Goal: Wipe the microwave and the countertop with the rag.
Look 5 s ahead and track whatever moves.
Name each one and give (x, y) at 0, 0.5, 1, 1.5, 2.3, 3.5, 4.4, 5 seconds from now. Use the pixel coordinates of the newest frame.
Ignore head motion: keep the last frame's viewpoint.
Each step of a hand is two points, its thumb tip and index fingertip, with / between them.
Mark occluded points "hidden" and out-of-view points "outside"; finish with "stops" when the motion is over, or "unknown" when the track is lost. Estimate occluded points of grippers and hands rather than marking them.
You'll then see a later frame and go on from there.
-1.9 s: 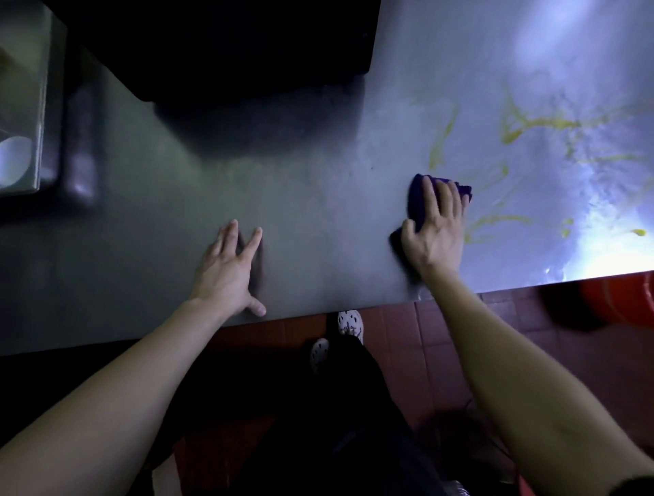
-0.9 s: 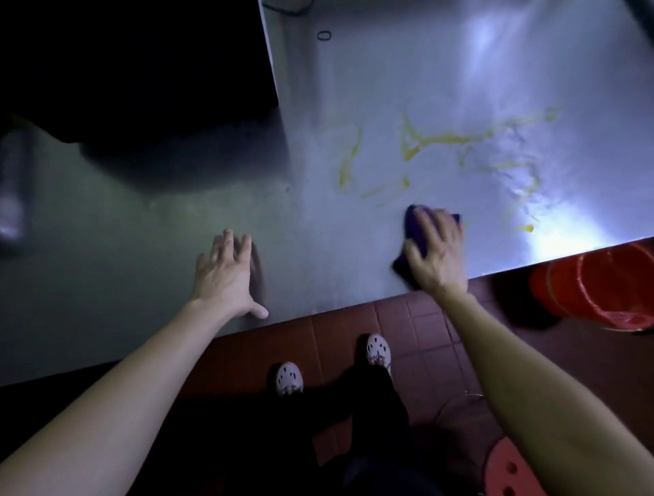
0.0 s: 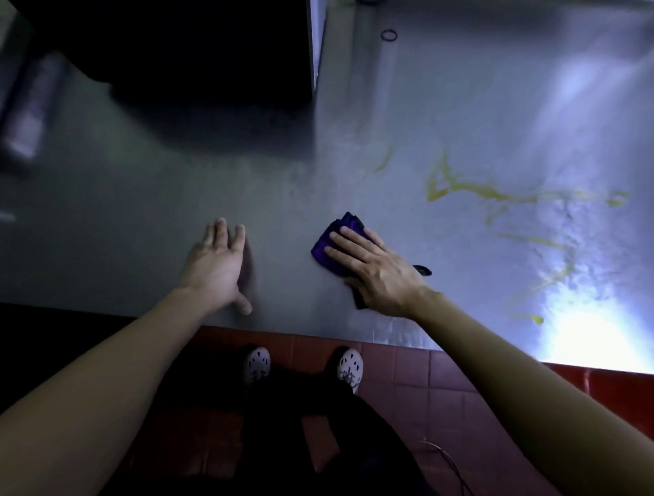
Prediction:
purple rag: (345, 248) (336, 247) (314, 258) (324, 228) (361, 47) (354, 80) (401, 70) (427, 86)
left hand: (256, 319)/(234, 220) (258, 317)/(235, 219) (261, 315)/(236, 219) (265, 246)/(259, 183) (296, 214)/(294, 132) (296, 215)/(295, 132) (295, 216)/(295, 134) (327, 202)/(318, 123)
right hand: (348, 272)/(331, 238) (321, 264)/(314, 240) (305, 277)/(291, 261) (304, 249)/(304, 213) (346, 53)/(349, 36) (342, 84)/(340, 71) (394, 74)/(385, 65) (420, 87)/(412, 78)

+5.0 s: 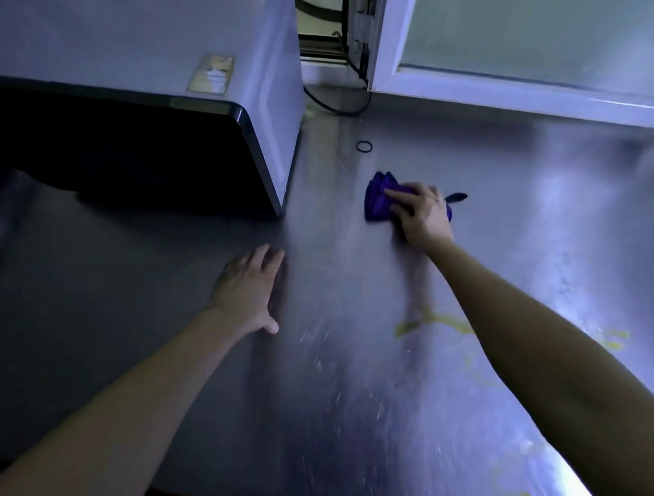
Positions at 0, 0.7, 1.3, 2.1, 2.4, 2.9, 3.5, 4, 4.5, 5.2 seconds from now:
purple rag: (401, 200) (327, 261) (224, 397) (311, 389) (320, 468) (390, 421) (382, 336) (382, 235) (404, 168) (417, 209)
left hand: (284, 334)/(281, 244) (276, 333)/(272, 251) (166, 349)/(174, 307) (156, 381)/(159, 372) (264, 444)/(281, 348) (297, 400)/(310, 283) (298, 397)/(313, 283) (302, 395)/(314, 283) (335, 298)/(338, 206) (340, 300)/(341, 205)
right hand: (393, 202)/(386, 191) (328, 268)/(313, 250) (222, 399)/(200, 387) (311, 410)/(300, 368) outside/(304, 451) (368, 428)/(367, 407) (366, 344)/(366, 332) (367, 241)/(368, 234) (392, 175)/(391, 165) (410, 216)/(406, 209)

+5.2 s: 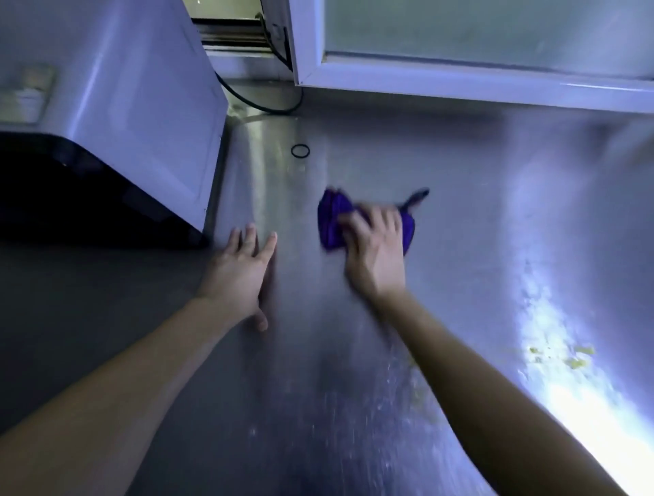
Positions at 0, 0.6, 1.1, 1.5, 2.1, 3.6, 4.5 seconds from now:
purple rag: (361, 223) (388, 274) (421, 192) (428, 176) (426, 260) (350, 387) (451, 449)
left hand: (276, 335)/(274, 223) (275, 336)/(272, 224) (351, 361)/(360, 252) (356, 359)/(365, 252) (351, 364)/(354, 259) (290, 480)/(286, 352) outside/(345, 440)
right hand: (353, 231)/(348, 223) (385, 283)/(373, 271) (419, 205)/(408, 191) (428, 186)/(413, 176) (423, 259)/(413, 232) (348, 390)/(338, 357) (451, 451)/(434, 417)

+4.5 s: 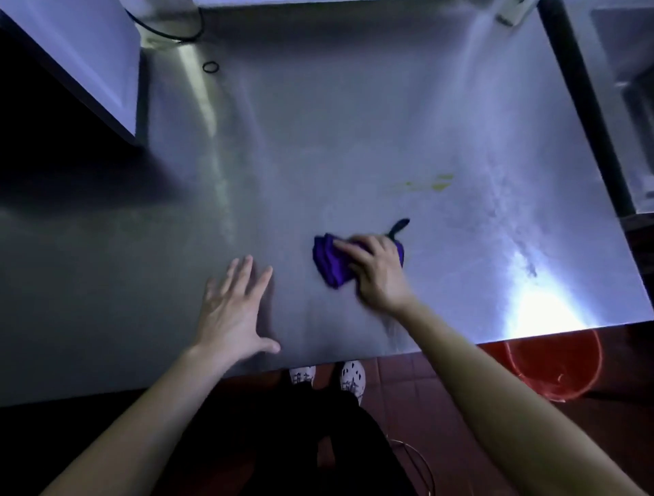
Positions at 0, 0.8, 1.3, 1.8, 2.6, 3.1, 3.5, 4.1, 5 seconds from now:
purple rag: (354, 259) (371, 175) (397, 303) (278, 330) (346, 335) (342, 332) (347, 337) (462, 333) (433, 298)
left hand: (285, 349)/(269, 258) (293, 366)/(279, 269) (296, 366)/(278, 271) (196, 393)/(184, 320) (338, 304)/(335, 291) (318, 311)/(321, 293) (327, 310)/(326, 303) (414, 281)/(421, 251) (366, 351)/(372, 262)
right hand: (355, 262)/(338, 238) (370, 184)/(361, 160) (393, 308)/(398, 284) (276, 341)/(289, 313) (376, 321)/(374, 309) (355, 310)/(360, 285) (365, 309)/(371, 303) (534, 290)/(551, 270) (423, 316)/(439, 270)

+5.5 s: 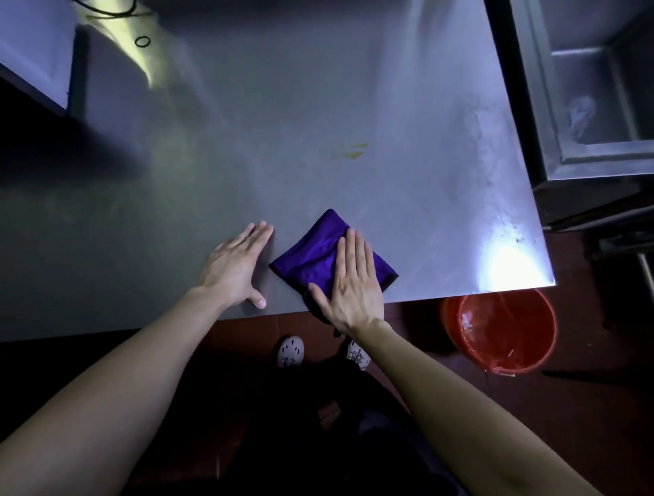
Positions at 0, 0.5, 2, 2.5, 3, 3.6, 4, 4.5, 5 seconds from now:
purple rag: (333, 263) (447, 242) (478, 153) (470, 177) (387, 215) (319, 209) (356, 72) (326, 145) (282, 85)
left hand: (268, 312)/(269, 221) (269, 311)/(271, 222) (370, 273)/(390, 191) (330, 277)/(308, 202) (274, 255)/(249, 171) (275, 249)/(242, 173) (275, 247)/(242, 172) (247, 187)/(234, 136) (257, 152)/(219, 87)
right hand: (314, 280)/(350, 239) (430, 262)/(463, 235) (471, 171)/(482, 141) (456, 188)/(474, 166) (385, 219)/(395, 199) (307, 229)/(302, 202) (342, 75)/(348, 58) (322, 156)/(310, 138) (277, 98)/(268, 79)

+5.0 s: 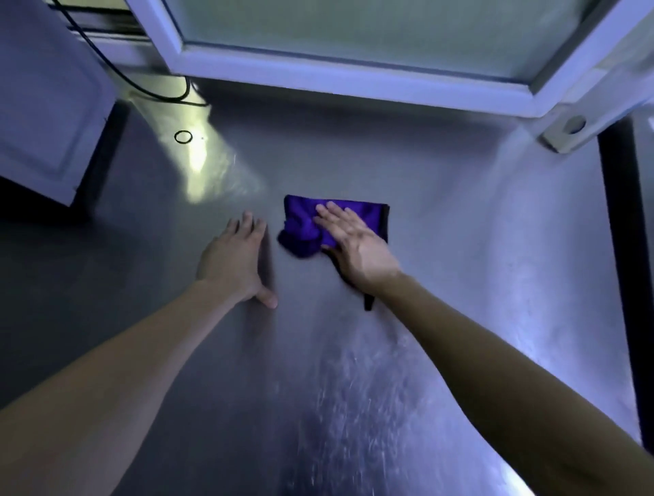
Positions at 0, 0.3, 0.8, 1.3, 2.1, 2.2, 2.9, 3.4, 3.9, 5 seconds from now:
purple rag: (333, 225) (378, 175) (469, 185) (380, 183) (481, 178) (453, 226) (506, 302) (540, 294) (573, 201) (577, 228)
left hand: (283, 311)/(258, 214) (287, 307)/(262, 209) (285, 308)/(259, 211) (278, 311)/(254, 215) (403, 351)/(385, 240) (402, 352)/(384, 241) (403, 353)/(384, 241) (424, 359)/(423, 247) (470, 374)/(487, 265) (471, 378)/(488, 265)
right hand: (324, 241)/(319, 213) (359, 188)/(371, 164) (454, 193)/(464, 176) (375, 197)/(369, 173) (466, 188)/(466, 169) (450, 243)/(439, 218) (513, 321)/(481, 294) (541, 311)/(526, 280) (571, 221)/(568, 192) (578, 247)/(569, 220)

